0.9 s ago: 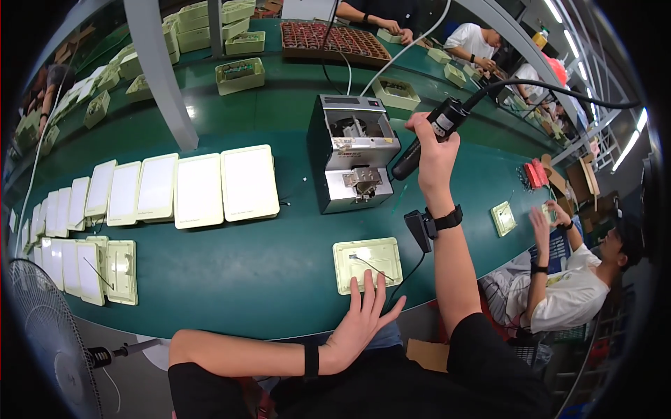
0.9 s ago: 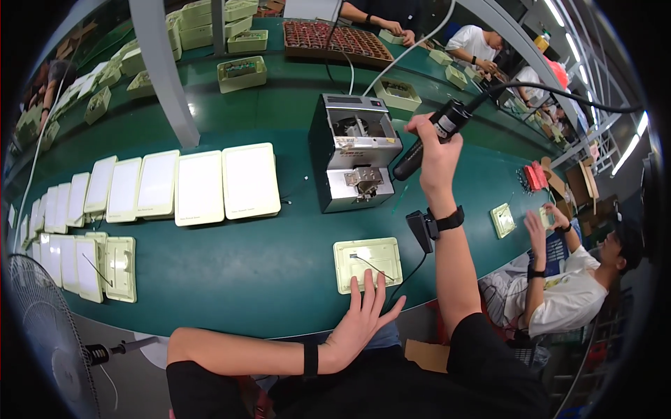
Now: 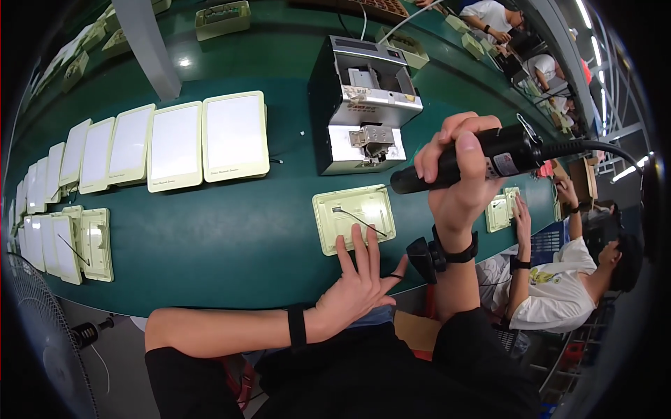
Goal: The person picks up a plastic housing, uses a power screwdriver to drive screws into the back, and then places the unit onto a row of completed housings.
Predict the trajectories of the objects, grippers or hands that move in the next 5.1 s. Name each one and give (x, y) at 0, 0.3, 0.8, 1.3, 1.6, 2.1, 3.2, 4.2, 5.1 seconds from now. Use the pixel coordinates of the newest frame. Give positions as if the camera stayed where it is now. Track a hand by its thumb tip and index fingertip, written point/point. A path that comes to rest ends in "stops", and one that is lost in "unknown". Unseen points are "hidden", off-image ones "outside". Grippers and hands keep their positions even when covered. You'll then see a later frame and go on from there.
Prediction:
black power screwdriver: (467, 159) (456, 156) (447, 157) (477, 145) (478, 195) (476, 193) (401, 199) (390, 208) (498, 154)
left hand: (391, 300)/(402, 254) (391, 300)/(395, 258) (383, 308)/(387, 275) (383, 309)/(377, 282) (382, 312)/(373, 284) (382, 310)/(370, 281) (360, 331)/(350, 291) (358, 332)/(352, 291) (357, 236)/(362, 197)
right hand: (464, 136)/(462, 137) (450, 132)/(448, 133) (443, 126)/(441, 131) (501, 109)/(483, 99) (492, 174)/(480, 167) (480, 175)/(475, 174) (403, 183)/(399, 166) (380, 195)/(382, 179) (509, 117)/(504, 115)

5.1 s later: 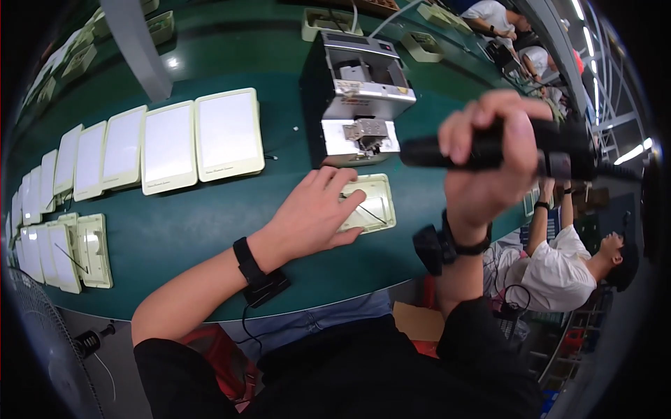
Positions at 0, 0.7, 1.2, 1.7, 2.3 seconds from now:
black power screwdriver: (495, 147) (489, 225) (466, 116) (481, 127) (474, 229)
left hand: (355, 230)/(359, 191) (351, 232)/(346, 204) (351, 230)/(339, 210) (351, 232)/(341, 208) (349, 231)/(343, 205)
right hand: (505, 110)/(501, 108) (504, 218)/(500, 200) (452, 81)/(448, 88) (474, 90)/(466, 90) (472, 222)/(471, 207)

